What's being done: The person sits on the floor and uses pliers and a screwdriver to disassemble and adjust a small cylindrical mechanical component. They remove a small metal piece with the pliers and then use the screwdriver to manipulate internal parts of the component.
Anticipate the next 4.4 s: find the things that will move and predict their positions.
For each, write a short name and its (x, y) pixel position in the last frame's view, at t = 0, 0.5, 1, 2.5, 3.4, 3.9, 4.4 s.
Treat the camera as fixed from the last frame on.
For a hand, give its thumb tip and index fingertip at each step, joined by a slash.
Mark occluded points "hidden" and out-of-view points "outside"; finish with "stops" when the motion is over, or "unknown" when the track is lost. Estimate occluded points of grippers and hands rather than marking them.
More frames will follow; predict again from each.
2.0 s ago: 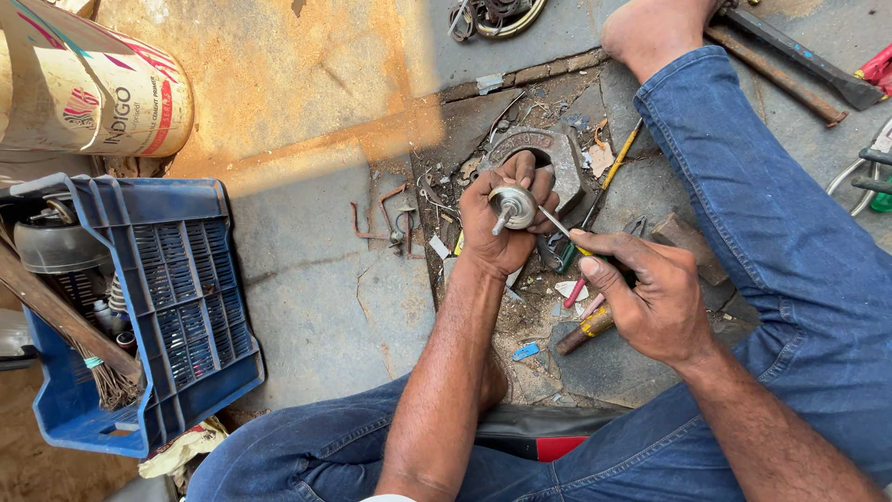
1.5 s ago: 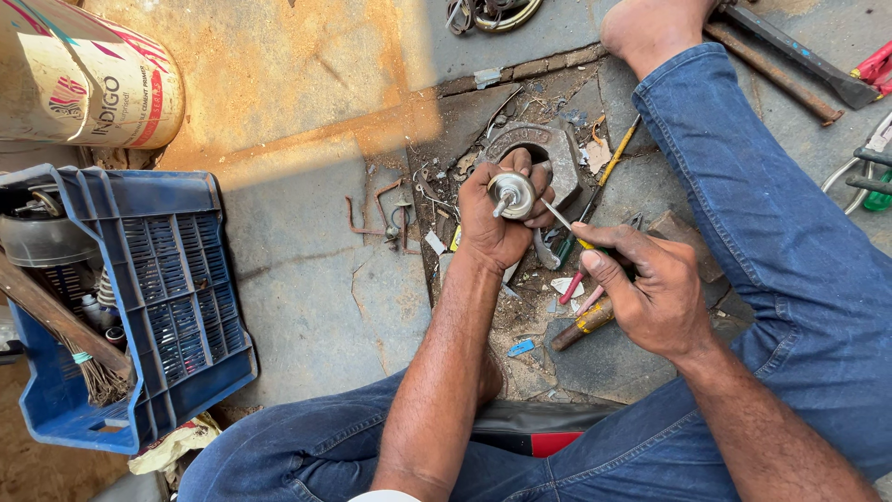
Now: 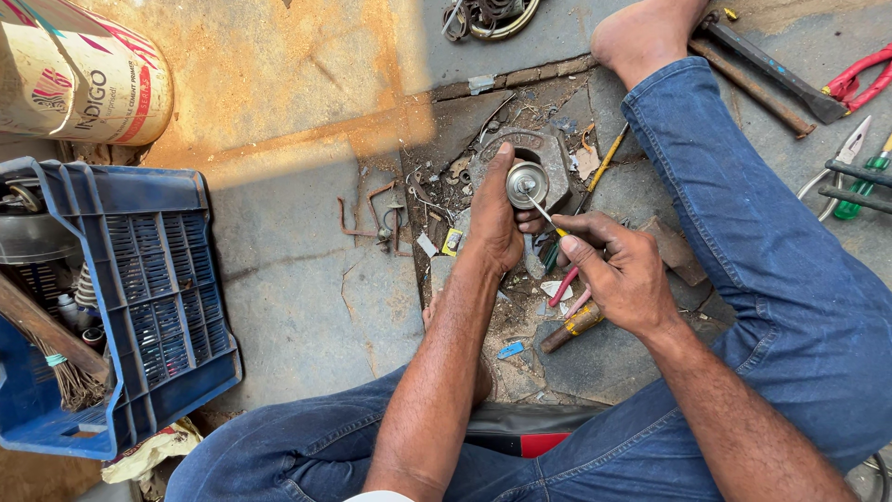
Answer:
round metal component with stem: (527, 184) (523, 183) (496, 182) (515, 223) (486, 258) stops
small green and yellow screwdriver: (562, 233) (556, 233) (567, 228) (599, 240) (528, 273) (521, 268) (521, 261)
left hand: (504, 145)/(525, 175) (493, 146)/(516, 166) (464, 152)/(491, 171) (497, 195)/(517, 178) (484, 249)/(481, 244) (487, 250)/(486, 240) (489, 247)/(488, 243)
right hand: (568, 242)/(555, 222) (561, 243)/(552, 221) (568, 241)/(565, 219) (595, 254)/(602, 228) (533, 285)/(528, 265) (530, 280)/(522, 262) (524, 267)/(521, 255)

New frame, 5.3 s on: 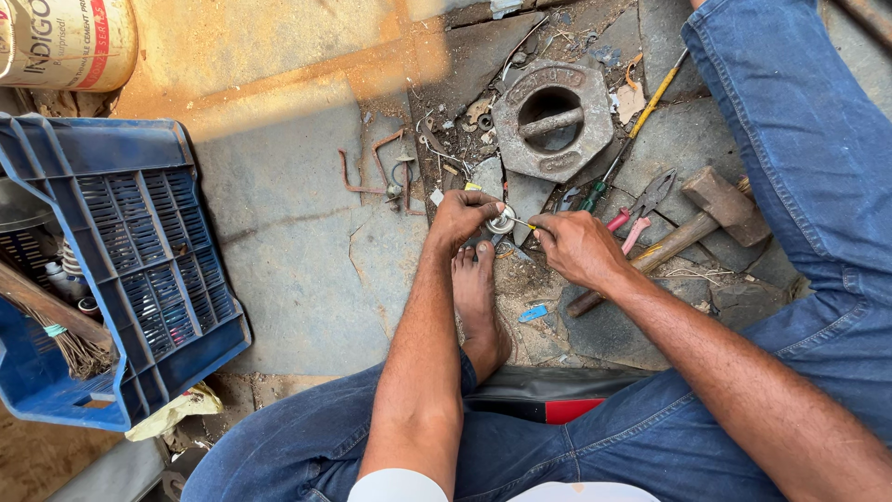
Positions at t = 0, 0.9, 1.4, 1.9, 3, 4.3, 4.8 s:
round metal component with stem: (500, 219) (501, 220) (501, 228) (489, 234) (497, 224) stops
small green and yellow screwdriver: (531, 226) (522, 220) (507, 197) hidden (504, 201) (509, 202) (512, 203)
dark flat steel chisel: (879, 13) (879, 13) (879, 13) (879, 13) (885, 9) (622, 170) (539, 178)
left hand: (501, 209)/(497, 205) (504, 212)/(498, 209) (416, 193)/(424, 195) (502, 240)/(501, 198) (513, 215)/(507, 191) (521, 218)/(503, 193) (522, 221)/(513, 204)
right hand: (535, 234)/(532, 222) (538, 227)/(534, 229) (519, 215)/(518, 200) (498, 193)/(519, 171) outside (606, 216)/(610, 196) (562, 237)/(548, 182)

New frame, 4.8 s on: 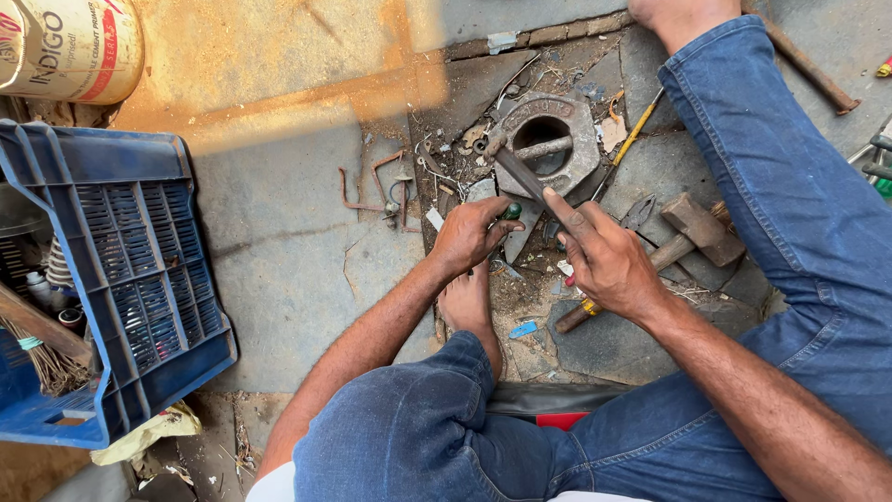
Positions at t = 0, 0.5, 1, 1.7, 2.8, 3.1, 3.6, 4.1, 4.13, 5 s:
small green and yellow screwdriver: (511, 212) (507, 211) (507, 213) (495, 218) (476, 217) (496, 191) (497, 198) (492, 204) (492, 204) (483, 214)
dark flat steel chisel: (537, 188) (533, 202) (528, 209) (516, 211) (554, 193) (562, 184) (526, 187) (518, 225) (518, 224) (528, 219)
left hand: (521, 229)/(513, 213) (514, 228)/(509, 211) (507, 221)/(507, 209) (500, 235)/(505, 220) (492, 222)/(489, 216) (507, 205)/(495, 201) (500, 209)/(495, 202) (502, 220)/(498, 212) stops
right hand: (561, 243)/(549, 190) (557, 250)/(544, 202) (552, 257)/(540, 208) (561, 271)/(529, 218) (571, 247)/(568, 195) (580, 239)/(575, 187) (555, 239)/(541, 190) (546, 262)/(520, 214) (546, 260)/(525, 211) (548, 256)/(532, 212)

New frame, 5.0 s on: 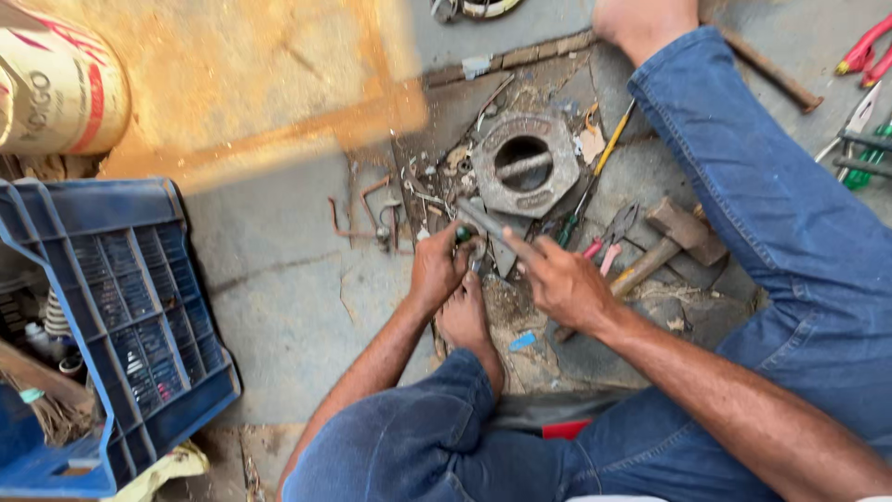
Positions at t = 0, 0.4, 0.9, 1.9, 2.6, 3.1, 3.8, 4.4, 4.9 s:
round metal component with stem: (475, 248) (475, 248) (475, 248) (475, 248) (467, 253) (474, 278) (469, 285) (476, 288) (480, 289)
small green and yellow screwdriver: (463, 234) (460, 241) (438, 271) (525, 306) (527, 301) (516, 321) (513, 327) (517, 329) (522, 329)
dark flat steel chisel: (502, 237) (628, 157) (678, 180) (680, 196) stops
left hand: (476, 239)/(476, 232) (473, 244)/(474, 234) (458, 269)/(462, 272) (476, 276)/(457, 234) (490, 261)/(461, 229) (501, 292)/(472, 254) (497, 302)/(475, 269) (497, 300)/(479, 277) (485, 304)/(480, 273)
right hand: (528, 270)/(507, 229) (624, 193)/(643, 155) (663, 206)/(696, 171) (521, 332)/(521, 281) (524, 312)/(516, 278) (520, 339)/(501, 298) (521, 342)/(499, 301) (528, 343)/(504, 306) (535, 341)/(512, 307)

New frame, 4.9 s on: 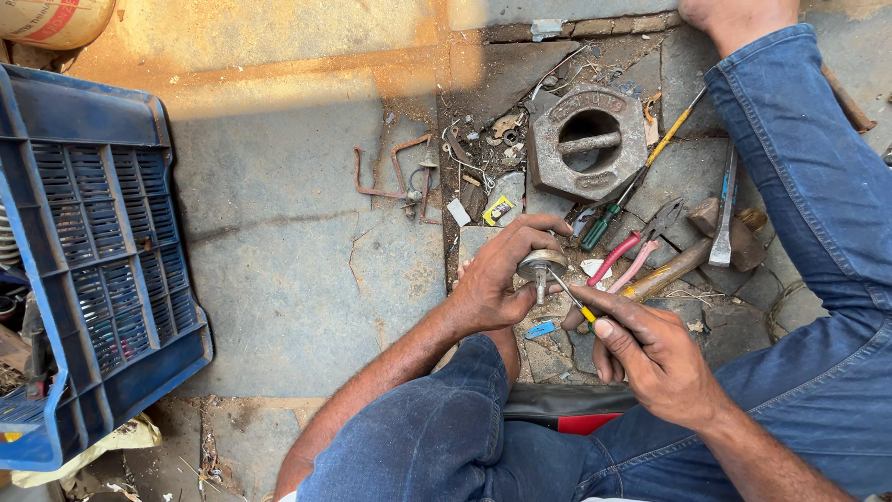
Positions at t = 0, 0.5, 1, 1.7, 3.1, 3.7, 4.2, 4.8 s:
round metal component with stem: (542, 266) (540, 276) (539, 265) (540, 250) (541, 249) (534, 247) (538, 283) (542, 284)
small green and yellow screwdriver: (587, 314) (600, 317) (589, 308) (573, 305) (572, 309) (566, 304) (573, 332) (580, 331)
left hand: (546, 283)/(558, 248) (568, 313)/(551, 263) (556, 289)/(541, 248) (559, 296)/(550, 236) (556, 288)/(550, 237) (554, 284)/(550, 238) (562, 317)/(552, 273) (568, 324)/(556, 270)
right hand: (602, 327)/(576, 289) (611, 312)/(578, 295) (599, 301)/(571, 284) (582, 298)/(562, 282) (582, 307)/(552, 286) (574, 308)/(549, 283) (578, 345)/(563, 308) (584, 343)/(573, 304)

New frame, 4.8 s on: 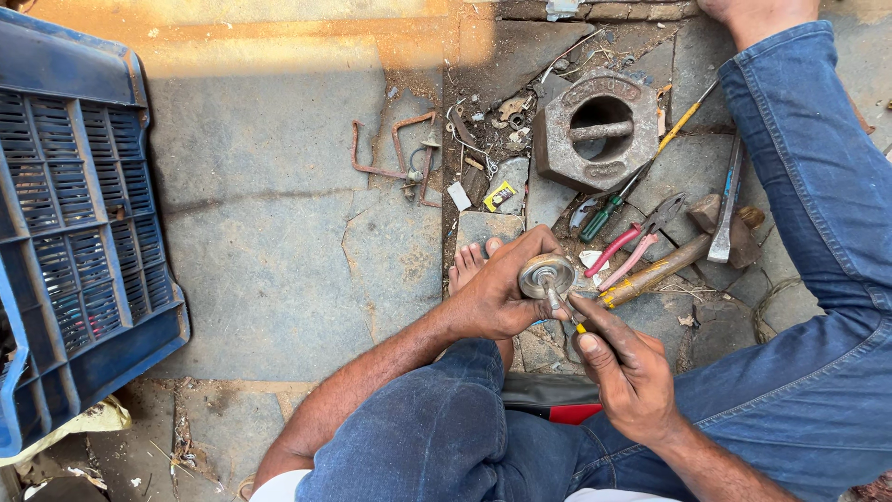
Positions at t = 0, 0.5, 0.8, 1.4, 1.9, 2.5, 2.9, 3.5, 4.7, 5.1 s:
round metal component with stem: (546, 279) (529, 284) (525, 283) (538, 288) (538, 283) (509, 298) (502, 286) (499, 286) stops
small green and yellow screwdriver: (580, 328) (649, 271) (603, 322) (588, 327) (588, 302) (541, 302) (529, 298) (533, 293) (525, 290) (525, 291)
left hand: (572, 321)/(560, 266) (566, 297)/(546, 274) (563, 302)/(549, 271) (567, 330)/(553, 276) (549, 321)/(538, 265) (498, 316)/(501, 286) (501, 303)/(496, 277) (495, 301)/(499, 277) stops
right hand: (584, 340)/(574, 301) (638, 289)/(655, 240) (599, 328)/(594, 282) (593, 343)/(574, 299) (596, 318)/(569, 284) (546, 304)/(541, 302) (534, 301)/(526, 293) (540, 299)/(529, 294) (531, 290)/(523, 285) (531, 293)/(520, 290)

